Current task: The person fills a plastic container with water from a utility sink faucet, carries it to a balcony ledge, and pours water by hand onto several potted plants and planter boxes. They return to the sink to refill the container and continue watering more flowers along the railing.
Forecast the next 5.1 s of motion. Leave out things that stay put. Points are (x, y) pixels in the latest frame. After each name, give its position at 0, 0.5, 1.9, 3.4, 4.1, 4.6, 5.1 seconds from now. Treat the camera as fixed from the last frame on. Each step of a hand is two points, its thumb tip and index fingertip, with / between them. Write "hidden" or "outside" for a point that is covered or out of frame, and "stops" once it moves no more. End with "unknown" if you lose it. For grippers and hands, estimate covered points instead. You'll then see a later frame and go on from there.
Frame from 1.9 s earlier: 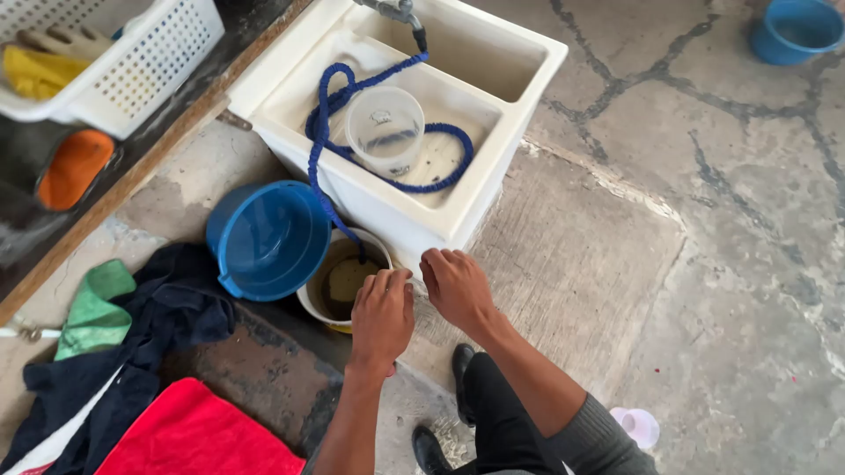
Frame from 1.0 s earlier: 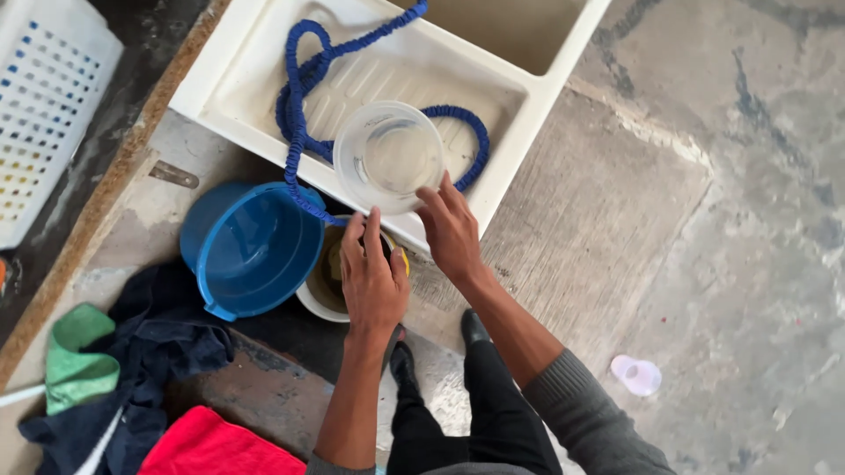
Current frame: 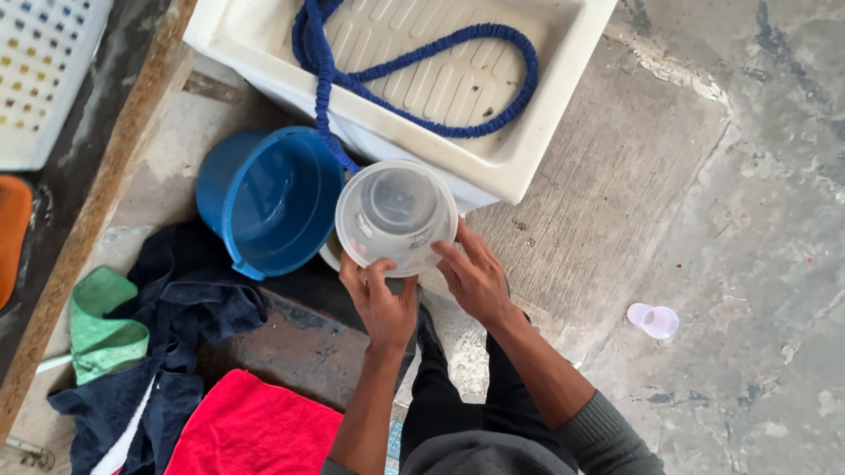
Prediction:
clear plastic container with cow logo: (397, 218) (390, 220) (391, 222) (387, 219) (378, 221) (403, 211) (401, 207)
left hand: (415, 267)/(391, 262) (414, 266)/(399, 258) (405, 231)/(401, 230) (403, 242)/(393, 239) (409, 247)/(397, 245) (424, 248)/(417, 243) (417, 257)/(409, 249)
right hand: (437, 263)/(436, 243) (431, 258)/(426, 238) (447, 269)/(441, 254) (425, 256)/(420, 244) (426, 253)/(419, 242) (439, 232)/(445, 221) (432, 220)/(446, 223)

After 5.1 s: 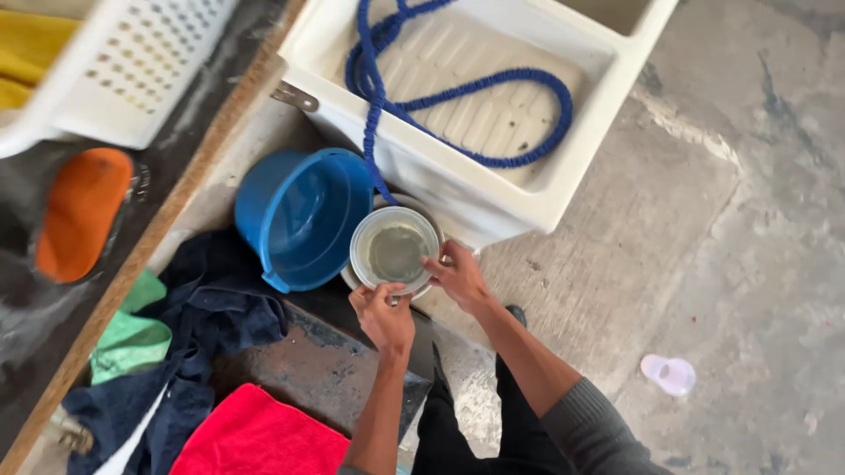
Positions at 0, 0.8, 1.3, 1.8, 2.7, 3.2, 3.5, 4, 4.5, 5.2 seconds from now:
clear plastic container with cow logo: (395, 251) (422, 147) (508, 47) (504, 41) outside stops
left hand: (408, 294)/(401, 287) (449, 252)/(420, 238) (497, 161)/(480, 150) (509, 133)/(490, 129) outside outside outside stops
right hand: (423, 258)/(435, 260) (475, 170)/(479, 175) (529, 103)/(544, 112) (522, 96)/(540, 100) outside outside outside outside outside outside

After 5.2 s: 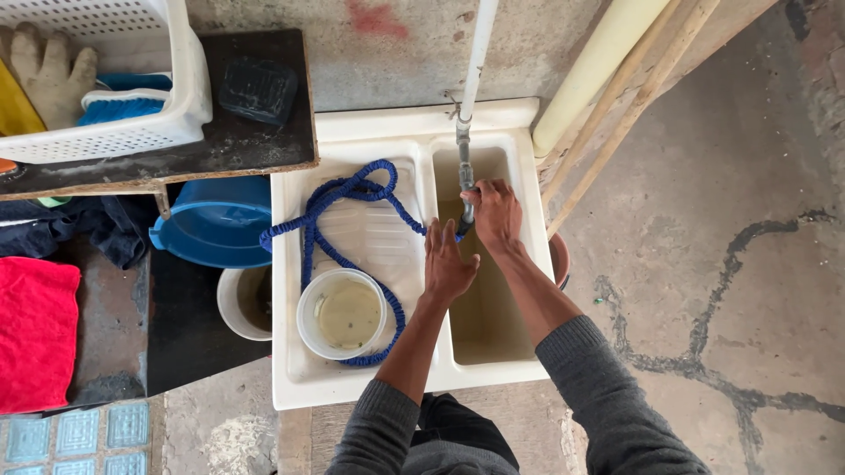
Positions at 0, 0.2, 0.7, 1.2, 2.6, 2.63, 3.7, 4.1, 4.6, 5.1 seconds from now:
metal faucet handle: (477, 191) (481, 192) (483, 195) (486, 197) (489, 192) (488, 191) (500, 168) stops
left hand: (475, 258)/(449, 219) (478, 259)/(452, 220) (476, 259)/(449, 220) (476, 260)/(449, 220) (476, 255)/(447, 216) (476, 255)/(446, 216) (441, 244)/(406, 209) (366, 262)/(337, 238) (342, 277)/(326, 256) (344, 285)/(333, 260)
right hand: (464, 194)/(475, 191) (468, 193)/(479, 191) (470, 194)/(480, 195) (473, 196)/(483, 196) (475, 188)/(489, 192) (474, 188)/(489, 192) (478, 188)/(501, 168) (430, 243)/(445, 223) (396, 291)/(413, 262) (405, 306)/(418, 265)

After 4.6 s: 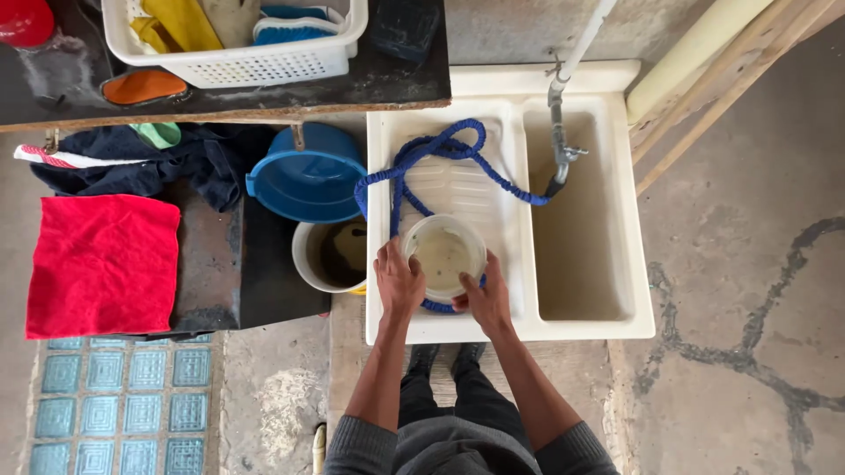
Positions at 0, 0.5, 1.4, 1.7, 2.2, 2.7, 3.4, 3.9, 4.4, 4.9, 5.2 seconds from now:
clear plastic container with cow logo: (444, 256) (450, 266) outside outside outside outside outside hidden hidden hidden hidden
left hand: (411, 260)/(398, 238) (412, 267)/(404, 242) outside/(723, 468) outside outside outside outside outside outside outside outside
right hand: (464, 274)/(480, 250) (474, 288)/(487, 252) outside outside outside outside outside outside outside outside unknown

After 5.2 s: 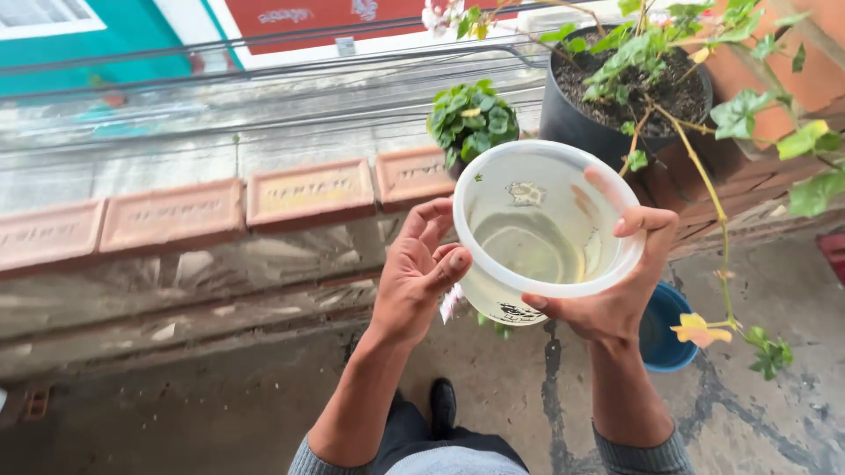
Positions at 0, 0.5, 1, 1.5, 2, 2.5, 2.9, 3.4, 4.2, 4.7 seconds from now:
clear plastic container with cow logo: (543, 231) (489, 172) (477, 169) (471, 163) (472, 160) (474, 153) (495, 144) (548, 149) (632, 165) (634, 169)
left hand: (469, 257)/(461, 203) (429, 217)/(430, 185) (428, 219)/(430, 186) (429, 215)/(431, 187) (427, 216)/(432, 188) (426, 217)/(428, 180) (435, 217)/(428, 169) (461, 229)/(466, 176) (516, 270)/(516, 195) (528, 273)/(537, 211)
right hand: (529, 290)/(618, 228) (457, 216)/(550, 168) (444, 203)/(531, 157) (442, 190)/(524, 140) (442, 183)/(522, 133) (447, 185)/(526, 129) (473, 179)/(569, 142) (520, 174)/(642, 151) (623, 200)/(771, 167) (622, 193)/(767, 155)

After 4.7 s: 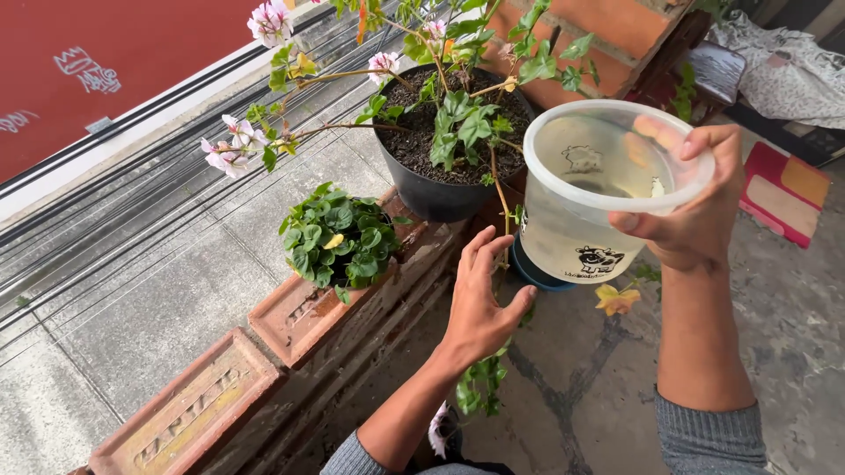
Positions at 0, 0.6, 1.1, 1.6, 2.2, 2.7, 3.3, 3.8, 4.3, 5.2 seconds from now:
clear plastic container with cow logo: (605, 190) (599, 184) (590, 185) (585, 175) (573, 170) (571, 168) (569, 166) (567, 168) (564, 169) (574, 180)
left hand: (531, 292)/(509, 237) (516, 260)/(483, 200) (514, 261)/(482, 204) (516, 258)/(487, 207) (518, 259)/(501, 219) (519, 262)/(505, 222) (519, 262)/(508, 231) (518, 265)/(507, 248) (519, 262)/(506, 242) (505, 251)/(494, 231)
right hand: (621, 221)/(689, 145) (610, 199)/(674, 127) (598, 196)/(654, 130) (592, 185)/(643, 115) (576, 181)/(627, 109) (574, 176)/(625, 105) (572, 173)/(619, 102) (570, 174)/(615, 104) (564, 174)/(610, 105) (584, 193)/(639, 129)

